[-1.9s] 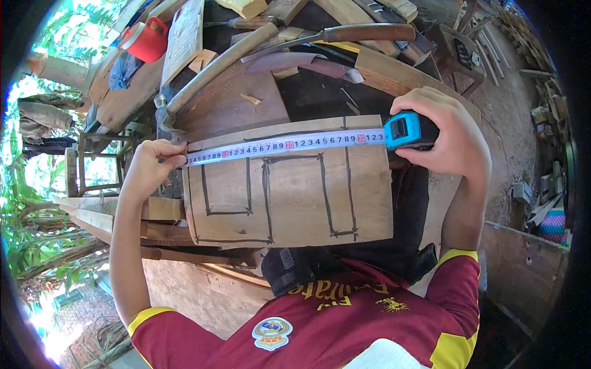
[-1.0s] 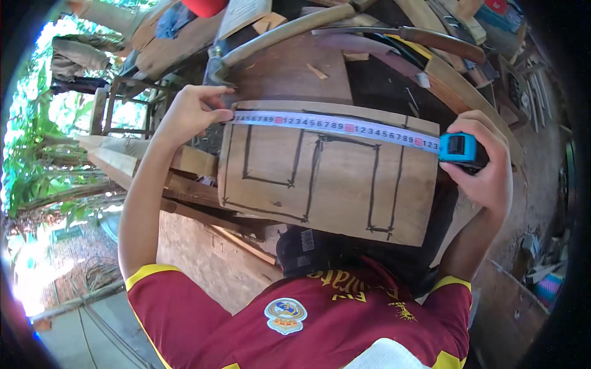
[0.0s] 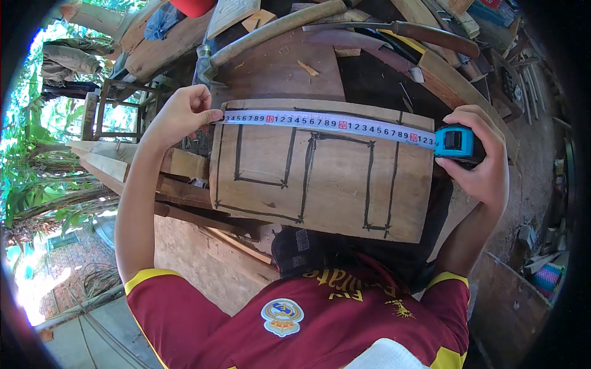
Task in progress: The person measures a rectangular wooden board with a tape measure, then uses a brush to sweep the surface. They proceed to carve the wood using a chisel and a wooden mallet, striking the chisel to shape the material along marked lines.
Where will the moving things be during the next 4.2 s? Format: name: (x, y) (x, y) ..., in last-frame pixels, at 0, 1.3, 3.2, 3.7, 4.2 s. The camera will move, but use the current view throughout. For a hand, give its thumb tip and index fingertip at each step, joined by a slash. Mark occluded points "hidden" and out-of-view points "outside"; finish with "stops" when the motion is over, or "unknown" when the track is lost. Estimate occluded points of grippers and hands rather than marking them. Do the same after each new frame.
blue tape measure: (457, 143) (456, 145) (463, 219) (465, 225) (467, 232)
right hand: (449, 158)/(453, 123) (447, 157)/(456, 118) (460, 218)/(471, 200) (463, 223)/(474, 206) (463, 234)/(474, 210)

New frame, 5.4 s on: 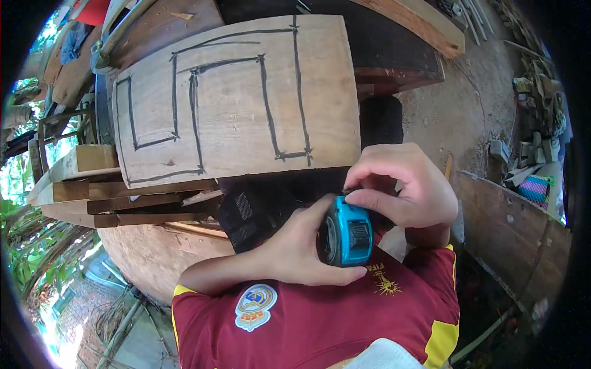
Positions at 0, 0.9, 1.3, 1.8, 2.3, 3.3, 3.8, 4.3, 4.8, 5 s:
blue tape measure: (345, 232) (335, 215) (342, 194) (337, 189) (331, 200) (322, 204) (323, 201) (339, 190) (343, 188) (338, 191)
left hand: (354, 276)/(357, 203) (346, 250)/(351, 220) (352, 215)/(365, 193) (355, 218)/(339, 168) (348, 232)/(337, 190) (340, 236)/(324, 176) (344, 238)/(331, 181) (359, 226)/(345, 171) (358, 223)/(356, 181) (357, 228)/(350, 176)
right hand: (355, 201)/(349, 183) (331, 5)/(340, 10) (322, 4)/(328, 7) (324, 15)/(325, 24) (335, 28)/(339, 36) (340, 22)/(343, 35) (338, 22)/(341, 33) (347, 14)/(347, 15) (359, 13)/(357, 11) (354, 7)/(349, 4)

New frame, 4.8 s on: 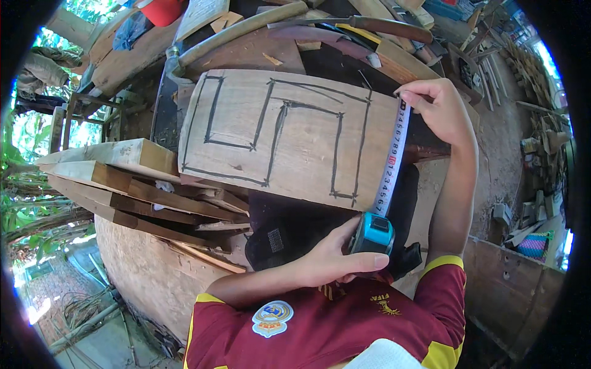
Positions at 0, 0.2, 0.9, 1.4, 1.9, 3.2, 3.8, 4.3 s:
blue tape measure: (372, 236) (369, 237) (327, 237) (327, 232) (327, 231) (316, 242) (260, 234) (255, 218)
left hand: (385, 262)/(381, 232) (384, 265)/(377, 228) (337, 261)/(337, 220) (339, 256)/(334, 213) (339, 262)/(330, 213) (334, 274)/(326, 223) (269, 258)/(275, 220) (257, 243)/(272, 204)
right hand: (402, 95)/(400, 93) (401, 92)/(397, 87) (353, 79)/(355, 79) (350, 86)/(353, 88) (348, 83)/(352, 85) (360, 52)/(358, 55) (277, 63)/(284, 62) (275, 66)/(283, 68)

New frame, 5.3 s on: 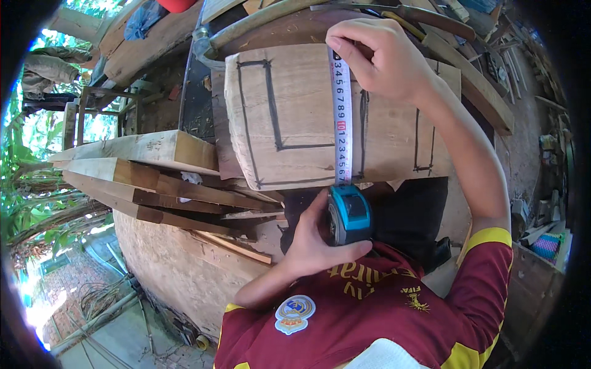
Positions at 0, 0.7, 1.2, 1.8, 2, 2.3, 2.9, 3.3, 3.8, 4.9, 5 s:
blue tape measure: (348, 215) (271, 223) (279, 215) (283, 216) (287, 221) (278, 222) (273, 206) (280, 209) (277, 219) (270, 214) (267, 217)
wooden board with black marked lines: (346, 118) (339, 117) (339, 117) (339, 117) (339, 117) (339, 117) (339, 117) (339, 117) (348, 123) (360, 128) (360, 128)
left hand: (366, 249)/(353, 196) (281, 251)/(275, 190) (292, 245)/(286, 194) (304, 252)/(286, 190) (307, 257)/(285, 188) (298, 261)/(286, 195) (259, 225)/(292, 190) (284, 234)/(291, 188) (287, 250)/(290, 199) (268, 238)/(284, 193) (259, 235)/(280, 190)
right hand: (333, 44)/(335, 41) (324, 59)/(331, 49) (318, 67)/(321, 42) (268, 166)/(271, 158) (274, 183)/(277, 175) (269, 148)/(269, 141) (275, 46)/(285, 46) (270, 52)/(279, 50) (262, 59)/(265, 52) (345, 91)/(352, 35) (361, 92)/(370, 39)

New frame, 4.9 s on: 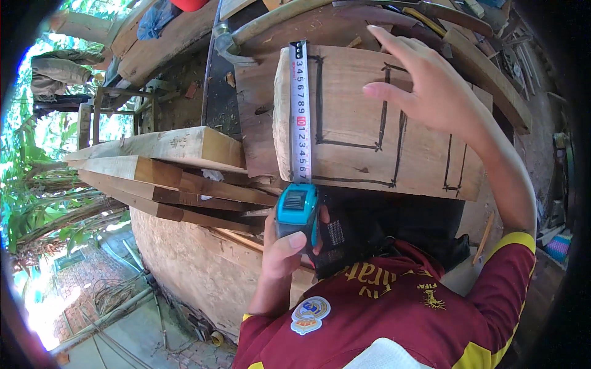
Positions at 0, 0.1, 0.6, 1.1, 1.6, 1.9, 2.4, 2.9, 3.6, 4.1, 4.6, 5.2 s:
blue tape measure: (297, 212) (295, 215) (287, 209) (256, 225) (219, 67) outside outside stops
wooden board with black marked lines: (384, 122) (384, 122) (384, 122) (386, 128) (381, 121) (377, 112) (377, 112) (377, 112) (369, 116) (369, 109) stops
yellow-handled paintbrush: (424, 20) (424, 20) (424, 20) (424, 20) (424, 20) (424, 20) (424, 20) (424, 20) outside (457, 107) (465, 79) (431, 56)
left hand: (297, 236)/(311, 191) (288, 233)/(307, 187) (250, 214)/(302, 179) (257, 237)/(223, 184) (269, 86)/(151, 40) (308, 1)/outside (325, 9)/outside (342, 196)/(336, 184) (333, 179)/(335, 185) (347, 167)/(368, 177) (332, 174)/(348, 177) (317, 175)/(327, 174)
right hand: (373, 86)/(377, 30) (388, 88)/(395, 34) (505, 155)/(515, 133) (483, 164)/(472, 148) (470, 154)/(454, 138) (474, 144)/(469, 131) (496, 123)/(494, 114) (407, 1)/outside outside (478, 114)/(479, 101) (491, 97)/(484, 81) (454, 58)/(462, 52)

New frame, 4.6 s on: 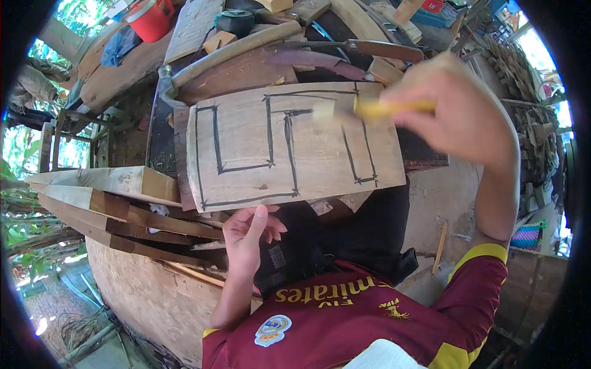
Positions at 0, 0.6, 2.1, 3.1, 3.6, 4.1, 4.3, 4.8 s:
yellow-handled paintbrush: (368, 109) (321, 97) (408, 153) (445, 174) (431, 165) (420, 162) (415, 161) (414, 159)
left hand: (259, 206)/(275, 208) (246, 208)/(256, 207) unknown
right hand: (405, 119)/(398, 105) (361, 90)/(371, 82) (435, 154)/(429, 153) (466, 187)/(456, 180) (449, 186)/(448, 177) (435, 188)/(439, 175) (429, 190)/(434, 175) (424, 177)/(426, 163)

